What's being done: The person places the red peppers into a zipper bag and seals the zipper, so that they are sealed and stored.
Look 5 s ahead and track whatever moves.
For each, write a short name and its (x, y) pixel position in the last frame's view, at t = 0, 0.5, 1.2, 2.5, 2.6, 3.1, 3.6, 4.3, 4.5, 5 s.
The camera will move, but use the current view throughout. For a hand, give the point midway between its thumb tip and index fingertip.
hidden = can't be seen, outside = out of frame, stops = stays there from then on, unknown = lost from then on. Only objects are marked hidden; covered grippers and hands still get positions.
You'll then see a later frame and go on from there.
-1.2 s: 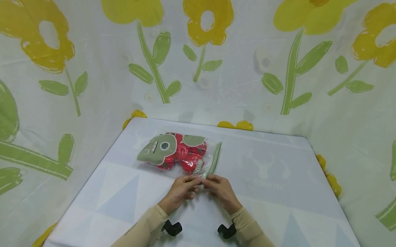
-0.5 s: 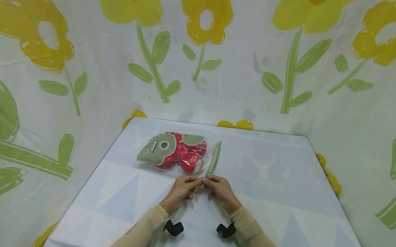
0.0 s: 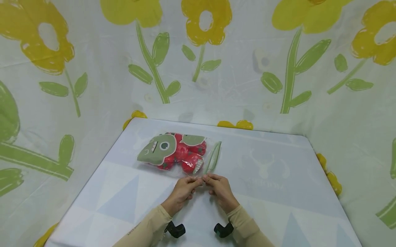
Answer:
right hand: (202, 177) (203, 175) (205, 169) (208, 169) (208, 168) (209, 163) (212, 156) (215, 150) (216, 148) (219, 144)

